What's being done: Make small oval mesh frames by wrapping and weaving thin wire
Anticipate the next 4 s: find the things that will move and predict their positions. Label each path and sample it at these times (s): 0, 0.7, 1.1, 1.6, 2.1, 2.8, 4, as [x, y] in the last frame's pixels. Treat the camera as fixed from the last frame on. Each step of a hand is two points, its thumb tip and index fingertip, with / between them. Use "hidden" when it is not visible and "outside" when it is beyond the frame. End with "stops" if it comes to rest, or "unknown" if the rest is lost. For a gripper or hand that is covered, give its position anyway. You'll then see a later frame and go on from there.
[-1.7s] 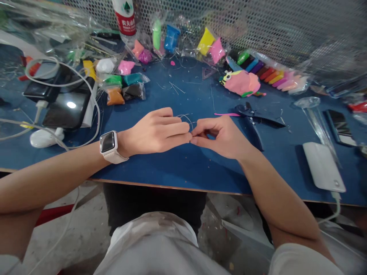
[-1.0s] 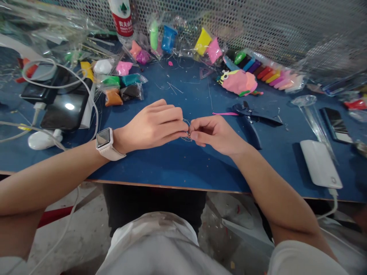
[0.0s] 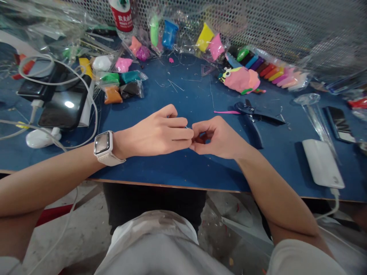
oval wire mesh frame: [192, 137] [197, 99] [199, 97] [194, 117] [188, 121] [190, 127] [191, 127]
left hand: [191, 135]/[174, 144] [192, 123]/[191, 123] [184, 112]/[186, 115] [178, 125]/[183, 128] [183, 127]/[184, 128] [188, 132]/[189, 129] [199, 128]/[187, 130]
right hand: [190, 148]/[195, 149] [193, 117]/[192, 123] [192, 122]/[185, 121] [188, 120]/[184, 123] [191, 120]/[187, 126] [193, 127]/[190, 131] [195, 124]/[192, 127]

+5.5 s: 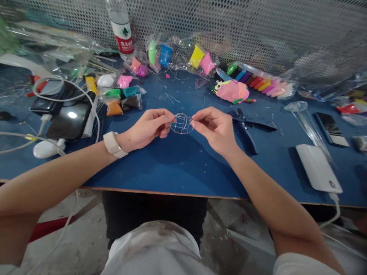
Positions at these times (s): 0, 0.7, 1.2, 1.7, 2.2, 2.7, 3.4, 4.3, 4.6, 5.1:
oval wire mesh frame: [182, 124] [179, 138] [178, 140] [177, 141] [177, 143] [177, 142] [177, 143] [178, 137] stops
left hand: [179, 118]/[173, 124] [180, 128]/[180, 127] [177, 127]/[173, 138] [179, 131]/[175, 140] [181, 136]/[175, 141] [181, 134]/[175, 142] [180, 132]/[174, 142] [123, 78]/[123, 78] [117, 71]/[109, 67] [124, 70]/[115, 72]
right hand: [188, 124]/[191, 120] [183, 132]/[183, 131] [183, 130]/[184, 130] [184, 131]/[186, 128] [176, 138]/[180, 134] [177, 140]/[178, 134] [177, 138]/[178, 135] [182, 130]/[181, 128] [183, 129]/[182, 127] [185, 126]/[183, 125]

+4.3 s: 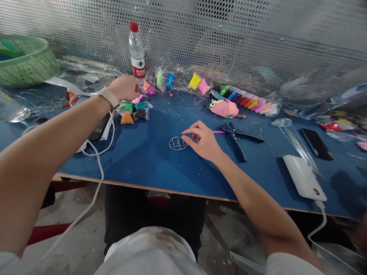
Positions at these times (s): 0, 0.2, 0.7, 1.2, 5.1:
left hand: [137, 96]/[137, 96] [132, 90]/[127, 87] [137, 89]/[130, 90] [136, 85]/[132, 82] [181, 129]/[181, 134]

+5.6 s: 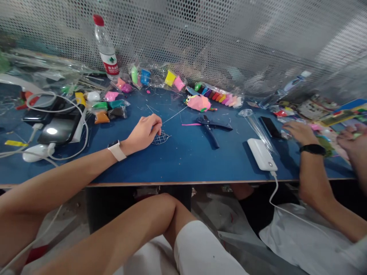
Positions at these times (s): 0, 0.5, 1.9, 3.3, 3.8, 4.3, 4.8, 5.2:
dark blue pliers: [208, 127] [208, 127] [166, 110] [163, 112] [170, 106] [167, 114] [162, 113] [156, 117]
thin wire strand: [174, 115] [172, 110] [155, 78] [166, 99] [162, 105] [164, 100] [155, 110] [151, 113]
left hand: [158, 124]/[159, 128] [157, 121]/[158, 125] [145, 105]/[146, 106] [152, 115]/[161, 111] [150, 114]/[160, 111] [153, 114]/[157, 115] [150, 107]/[148, 109] [154, 118]/[159, 107]

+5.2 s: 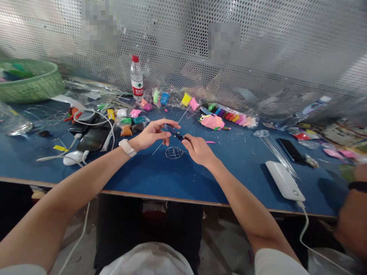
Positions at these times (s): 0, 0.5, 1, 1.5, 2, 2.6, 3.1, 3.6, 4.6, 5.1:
dark blue pliers: [177, 135] [180, 134] [183, 132] [183, 135] [183, 136] [190, 133] [204, 131] [213, 139] [216, 143] [216, 143]
thin wire strand: [170, 131] [171, 122] [172, 123] [174, 126] [174, 123] [170, 112] [161, 111] [177, 122] [183, 127] [186, 133]
left hand: [173, 135]/[177, 126] [170, 126]/[171, 116] [167, 125]/[168, 124] [170, 128]/[170, 129] [169, 126]/[169, 130] [162, 117]/[165, 120] [164, 118]/[165, 120] [170, 128]/[172, 129] [164, 124]/[173, 128] [176, 139]/[174, 140]
right hand: [180, 138]/[183, 146] [186, 133]/[185, 148] [191, 128]/[185, 146] [188, 129]/[181, 146] [189, 126]/[180, 147] [195, 128]/[188, 145] [201, 135]/[209, 138] [203, 143]/[206, 137] [192, 130]/[187, 130] [183, 130]/[182, 131]

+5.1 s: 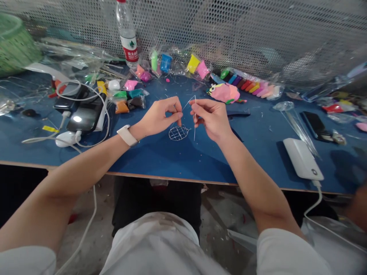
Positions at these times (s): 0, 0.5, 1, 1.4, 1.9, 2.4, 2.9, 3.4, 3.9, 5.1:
thin wire strand: [193, 105] [185, 103] [190, 106] [191, 107] [188, 112] [185, 120] [185, 125] [189, 123] [184, 125] [181, 131]
left hand: [181, 114]/[178, 116] [172, 105]/[172, 108] [173, 104]/[172, 108] [175, 112]/[174, 115] [175, 114]/[179, 111] [176, 128]/[181, 122] [177, 122]/[176, 121] [175, 121]/[175, 117] [176, 121]/[175, 116] [171, 128]/[173, 131]
right hand: [189, 101]/[187, 105] [192, 107]/[192, 110] [185, 112]/[188, 115] [194, 104]/[193, 107] [190, 110]/[190, 112] [187, 121]/[186, 121] [191, 124]/[186, 126] [199, 122]/[192, 124] [189, 125]/[185, 128] [184, 133]/[181, 134]

